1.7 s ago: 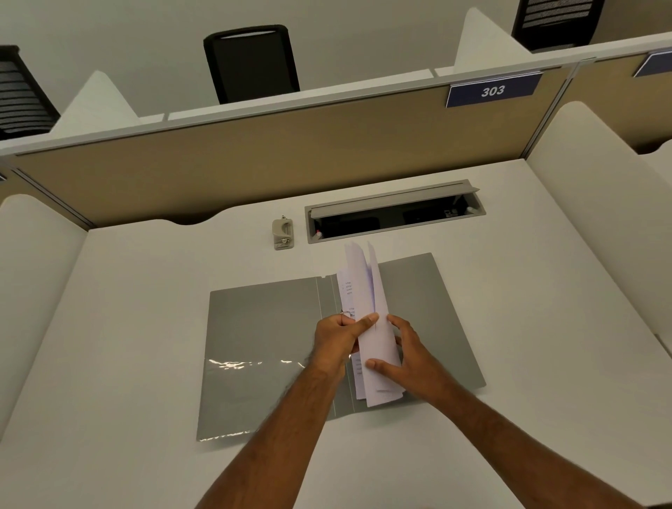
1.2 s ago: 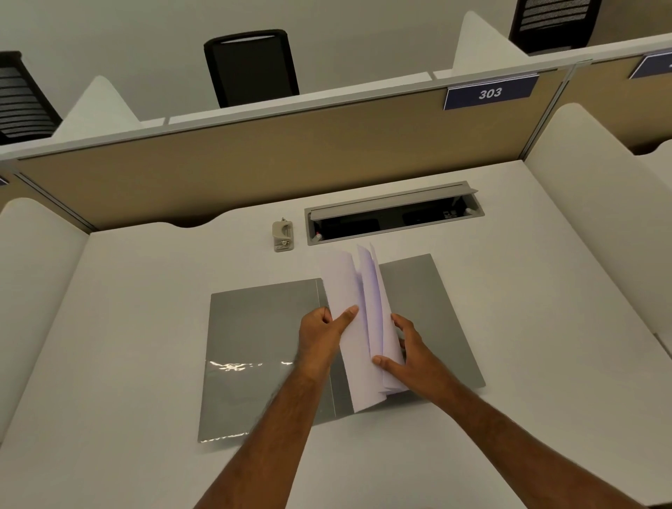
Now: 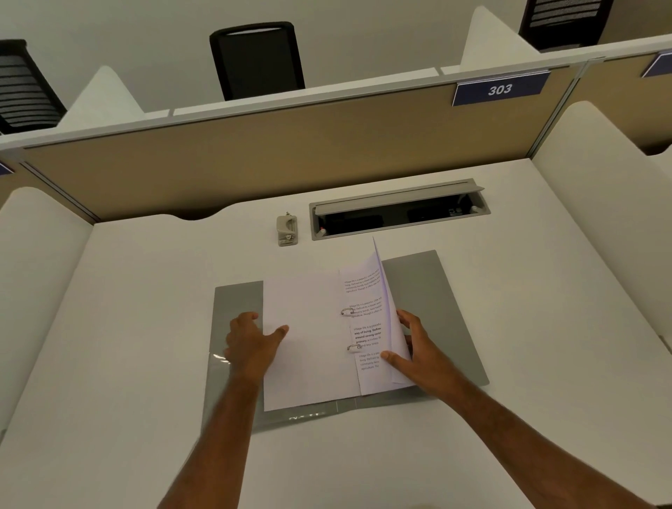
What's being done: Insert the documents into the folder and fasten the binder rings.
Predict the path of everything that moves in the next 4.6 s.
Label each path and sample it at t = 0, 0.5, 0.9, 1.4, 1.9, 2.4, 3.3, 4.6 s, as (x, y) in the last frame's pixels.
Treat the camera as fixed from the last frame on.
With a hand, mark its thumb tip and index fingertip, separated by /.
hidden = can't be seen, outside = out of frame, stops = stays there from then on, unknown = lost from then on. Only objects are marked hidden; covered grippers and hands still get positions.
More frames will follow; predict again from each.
left hand: (287, 328)/(258, 320) (377, 323)/(369, 316) (366, 319)/(352, 311) (328, 318)/(317, 308) (280, 331)/(272, 321) (274, 348)/(258, 346) (381, 319)/(383, 322) (333, 306)/(331, 315)
right hand: (380, 352)/(395, 314) (376, 353)/(392, 314) (376, 351)/(393, 314) (381, 353)/(395, 314) (384, 353)/(397, 315) (383, 352)/(396, 315) (371, 358)/(394, 319) (389, 338)/(400, 312)

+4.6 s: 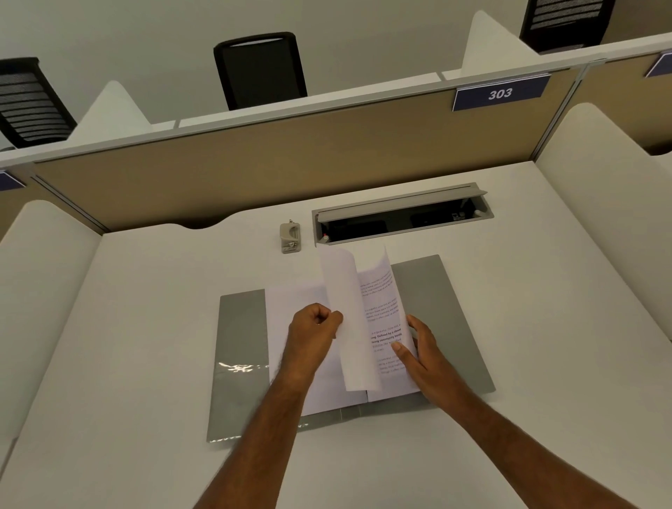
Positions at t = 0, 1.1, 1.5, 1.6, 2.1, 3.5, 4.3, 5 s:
stack of printed white documents: (346, 332) (338, 340) (335, 339) (334, 338) (327, 335) (315, 347) (323, 342) (333, 334)
left hand: (335, 314)/(333, 323) (272, 344)/(259, 347) (356, 318)/(356, 329) (370, 318)/(371, 331) (325, 319)/(323, 329) (290, 346)/(264, 347) (324, 346)/(299, 345) (333, 331)/(322, 323)
right hand: (392, 345)/(402, 319) (394, 345)/(401, 320) (372, 355)/(386, 321) (366, 359)/(382, 322) (375, 352)/(383, 323) (352, 355)/(356, 330) (353, 353)/(355, 324) (378, 334)/(374, 322)

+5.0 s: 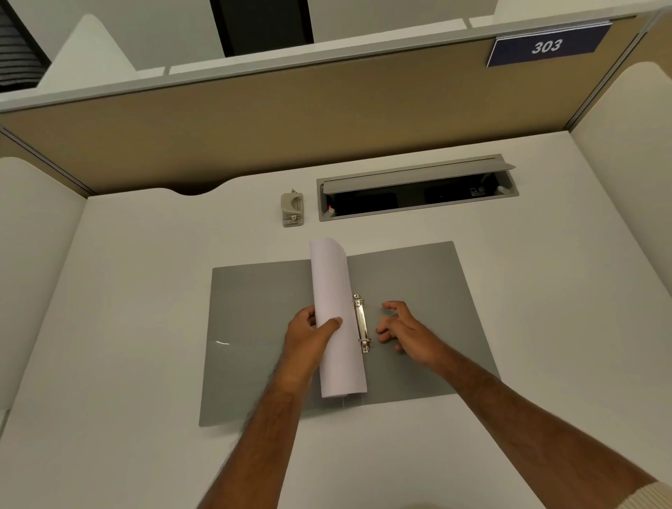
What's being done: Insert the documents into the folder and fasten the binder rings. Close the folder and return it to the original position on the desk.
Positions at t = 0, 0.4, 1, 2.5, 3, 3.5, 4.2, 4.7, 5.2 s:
grey ring binder folder: (343, 330) (343, 330) (343, 330) (346, 334) (344, 338) (356, 346) (426, 320) (424, 324) (434, 311)
stack of printed white documents: (337, 319) (371, 314) (386, 316) (413, 318) (413, 318) (413, 318) hidden hidden hidden
left hand: (337, 318)/(326, 308) (380, 317)/(363, 300) (395, 318)/(378, 301) (223, 342)/(193, 335) (215, 346)/(196, 340) (235, 315)/(250, 309) (431, 383)/(417, 335) (379, 353)/(355, 327) (378, 326)/(366, 332)
right hand: (386, 322)/(381, 308) (392, 307)/(386, 312) (402, 302)/(393, 311) (484, 336)/(488, 345) (481, 344)/(487, 345) (496, 337)/(488, 343) (523, 325)/(481, 324) (473, 353)/(485, 325) (490, 344)/(495, 315)

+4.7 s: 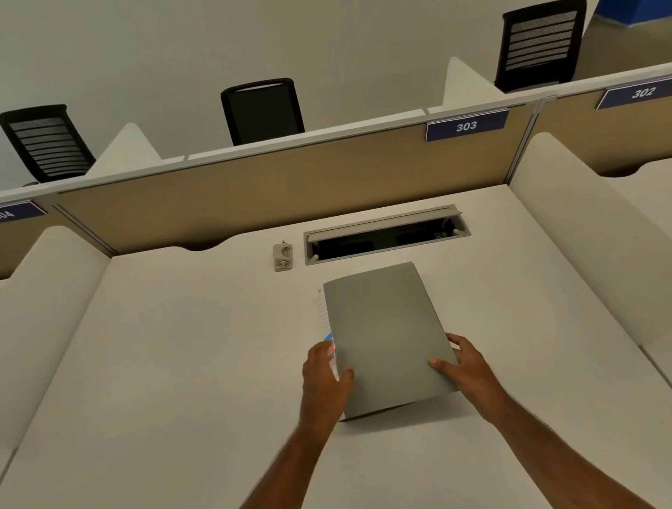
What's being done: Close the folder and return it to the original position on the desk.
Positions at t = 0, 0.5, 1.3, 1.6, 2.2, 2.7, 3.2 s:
grey ring binder folder: (387, 338) (397, 327) (486, 285) (498, 284) (491, 281) stops
left hand: (350, 365)/(331, 346) (349, 342)/(343, 353) (444, 306)/(425, 301) (460, 303)/(441, 299) (459, 300)/(442, 297) (462, 302)/(437, 301) (407, 326)/(386, 311)
right hand: (430, 360)/(440, 337) (443, 351)/(447, 327) (536, 311)/(538, 290) (547, 307)/(548, 288) (542, 301)/(541, 287) (538, 303)/(553, 293) (486, 311)/(498, 295)

